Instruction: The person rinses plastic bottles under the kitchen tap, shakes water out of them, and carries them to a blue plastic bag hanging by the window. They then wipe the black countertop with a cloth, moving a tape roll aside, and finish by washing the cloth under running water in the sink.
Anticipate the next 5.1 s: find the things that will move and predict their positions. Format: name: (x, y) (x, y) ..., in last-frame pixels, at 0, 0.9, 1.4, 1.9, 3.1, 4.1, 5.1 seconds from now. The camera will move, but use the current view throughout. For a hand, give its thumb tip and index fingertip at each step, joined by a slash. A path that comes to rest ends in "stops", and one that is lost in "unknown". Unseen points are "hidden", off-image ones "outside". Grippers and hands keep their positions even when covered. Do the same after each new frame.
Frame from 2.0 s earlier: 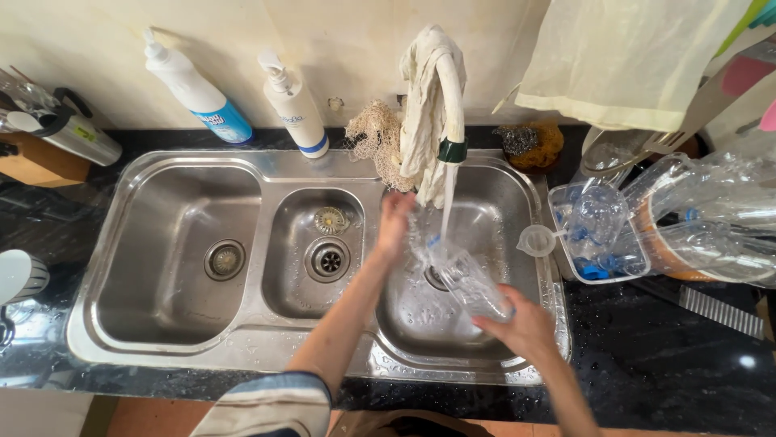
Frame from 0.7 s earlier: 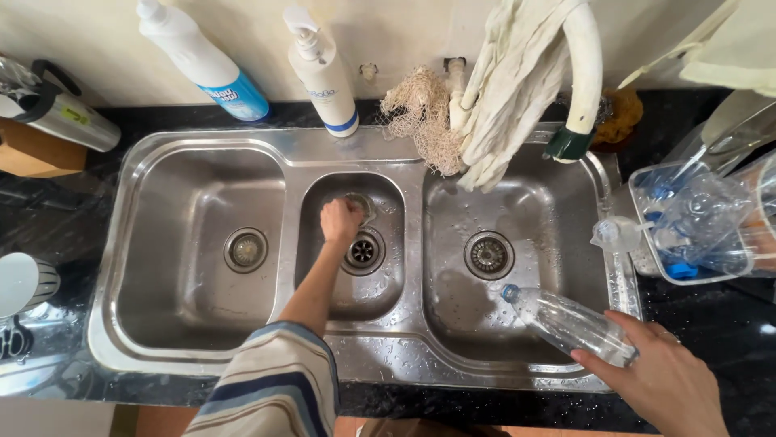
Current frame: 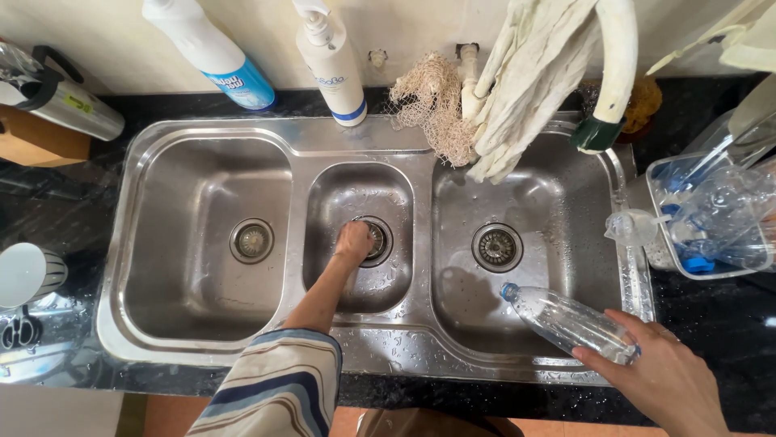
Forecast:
clear plastic bottle with blue neck ring: (572, 324) (559, 320) (569, 301) (572, 338) outside (695, 309) outside
blue bottle cap: (635, 353) (621, 343) (639, 331) hidden hidden outside outside
left hand: (364, 235)/(363, 237) (370, 238)/(368, 241) (371, 242)/(364, 237) (429, 268)/(427, 261) outside (741, 341)/(678, 279) outside
right hand: (578, 354)/(617, 318) (567, 346)/(600, 312) (571, 333)/(601, 296) (579, 371)/(610, 334) outside outside outside

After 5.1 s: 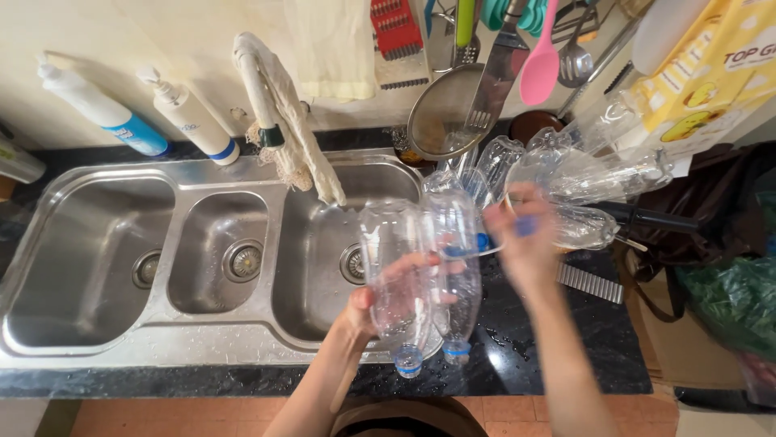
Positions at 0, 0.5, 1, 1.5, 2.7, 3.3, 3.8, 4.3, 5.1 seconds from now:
clear plastic bottle with blue neck ring: (398, 282) (326, 287) (192, 342) outside outside outside outside outside outside
clear plastic bottle with blue neck ring: (452, 269) (379, 267) (245, 299) outside outside outside outside outside hidden
clear plastic bottle with blue neck ring: (606, 178) (594, 183) (377, 298) outside outside outside stops
blue bottle cap: (525, 226) (379, 315) outside outside hidden hidden outside outside hidden
left hand: (360, 301)/(438, 264) (293, 308)/(362, 262) (156, 385)/(228, 296) outside outside outside outside outside outside
right hand: (499, 210)/(518, 208) (628, 165)/(643, 180) unknown

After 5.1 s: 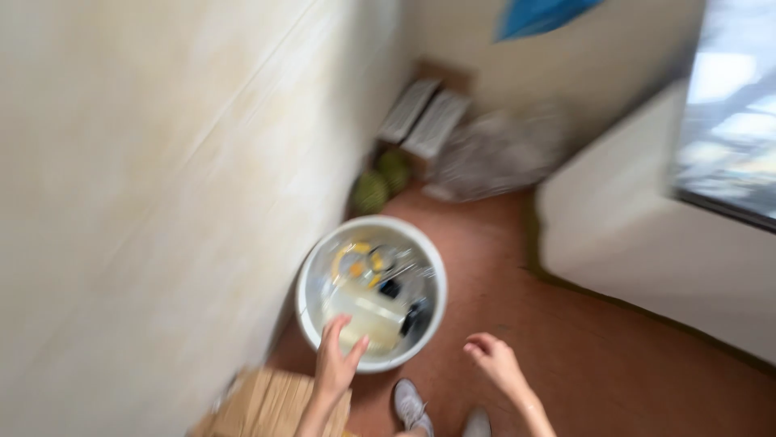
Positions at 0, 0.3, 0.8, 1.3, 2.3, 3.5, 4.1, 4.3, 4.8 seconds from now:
left hand: (366, 338)/(348, 316) (425, 361)/(421, 336) outside outside outside unknown
right hand: (470, 347)/(472, 339) outside outside outside outside unknown

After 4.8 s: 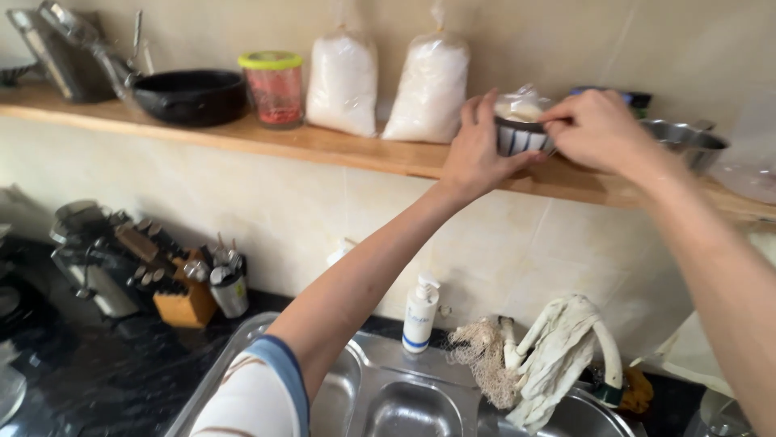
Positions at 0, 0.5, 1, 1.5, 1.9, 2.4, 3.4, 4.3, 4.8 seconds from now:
white cleaning cloth: (558, 358) (558, 358) (558, 358) (558, 358) (558, 358) (558, 358) (558, 358) outside outside
left hand: (541, 160)/(487, 88) (325, 345)/(305, 308) outside outside outside outside (552, 363)/(535, 330) outside (513, 384)/(498, 379)

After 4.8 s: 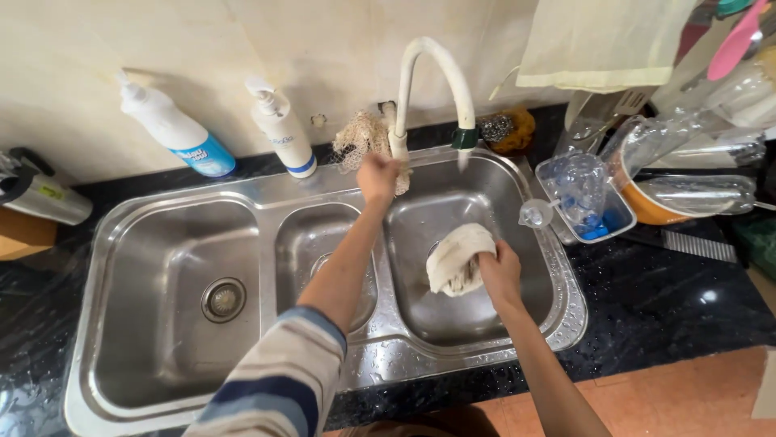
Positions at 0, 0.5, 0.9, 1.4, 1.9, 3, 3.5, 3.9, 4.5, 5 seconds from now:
white cleaning cloth: (458, 259) (428, 259) (439, 280) (446, 279) (434, 263) (438, 231) (430, 262) (431, 231) (441, 268) (435, 269)
left hand: (402, 166)/(389, 168) (418, 249)/(438, 248) (421, 258)/(412, 269) (440, 254)/(442, 258) (409, 210)/(389, 200) (446, 214)/(454, 214) (442, 228)/(449, 234) (453, 226)/(451, 218) (446, 293)/(437, 272) (456, 244)/(471, 264)
right hand: (482, 250)/(479, 249) (452, 279)/(443, 256) (447, 256)/(440, 261) (450, 271)/(447, 266) (444, 282)/(445, 278) (451, 273)/(443, 288) (452, 249)/(441, 232) (441, 268)/(444, 237) (455, 283)/(423, 241) (437, 244)/(440, 232)

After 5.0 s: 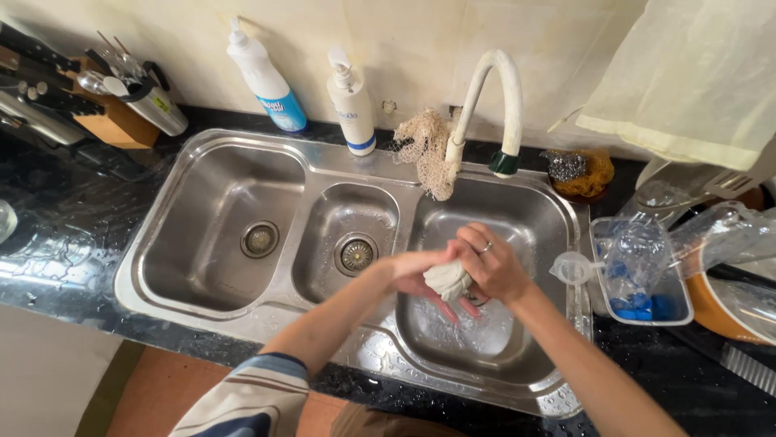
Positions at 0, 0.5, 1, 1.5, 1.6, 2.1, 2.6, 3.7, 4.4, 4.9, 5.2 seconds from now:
white cleaning cloth: (449, 278) (471, 265) (469, 270) (483, 291) (491, 299) (488, 289) (470, 267) (451, 276) (454, 251) (379, 368) (349, 361)
left hand: (467, 256)/(479, 284) (473, 281)/(469, 264) (468, 278)/(467, 252) (472, 297)/(499, 270) (469, 313)/(497, 276) (463, 263)/(474, 270) (425, 255)/(434, 258) (444, 259)/(438, 239) (343, 191)/(351, 193) (248, 332)/(244, 329) (337, 331)/(307, 304)
right hand: (454, 251)/(460, 240) (482, 253)/(467, 236) (466, 284)/(473, 275) (466, 310)/(471, 303) (477, 313)/(479, 292) (492, 287)/(495, 271) (512, 284)/(518, 245) (480, 281)/(480, 269) (566, 256)/(551, 247) (519, 390)/(513, 371) (389, 345)/(404, 320)

